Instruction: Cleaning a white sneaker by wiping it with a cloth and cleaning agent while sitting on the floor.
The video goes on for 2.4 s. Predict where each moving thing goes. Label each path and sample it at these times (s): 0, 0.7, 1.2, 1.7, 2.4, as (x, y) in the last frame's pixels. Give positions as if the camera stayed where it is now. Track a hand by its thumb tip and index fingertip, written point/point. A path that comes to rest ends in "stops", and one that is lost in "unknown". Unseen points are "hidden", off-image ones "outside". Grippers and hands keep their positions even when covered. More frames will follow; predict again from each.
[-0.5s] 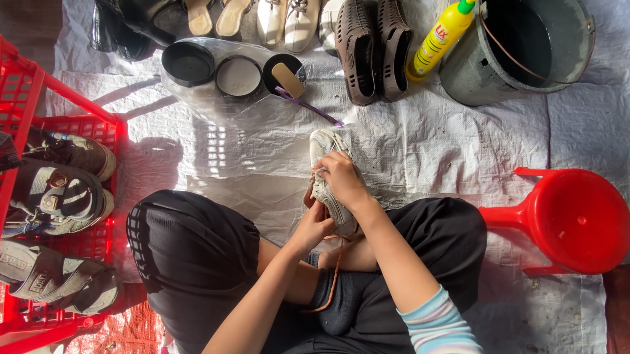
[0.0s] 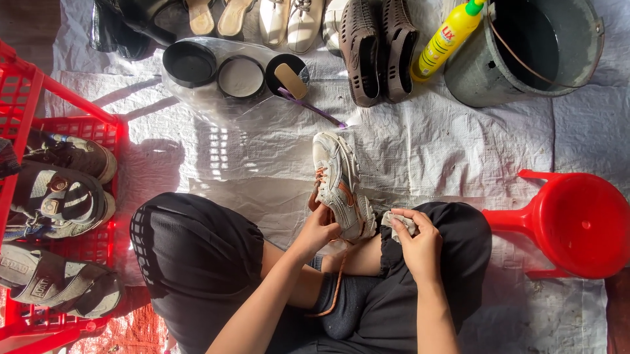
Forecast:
white sneaker with orange laces: (340, 185) (311, 157) (323, 167) (331, 171) (316, 163)
small grey-white cloth: (399, 224) (354, 193) (351, 180) (345, 194) (341, 219)
left hand: (335, 230)/(340, 200) (325, 213)/(320, 179) (317, 190)/(308, 178) (316, 184)/(311, 179) (294, 180)/(291, 172)
right hand: (388, 221)/(390, 211) (352, 200)/(351, 190) (349, 188)/(347, 180) (345, 202)/(343, 195) (339, 220)/(340, 213)

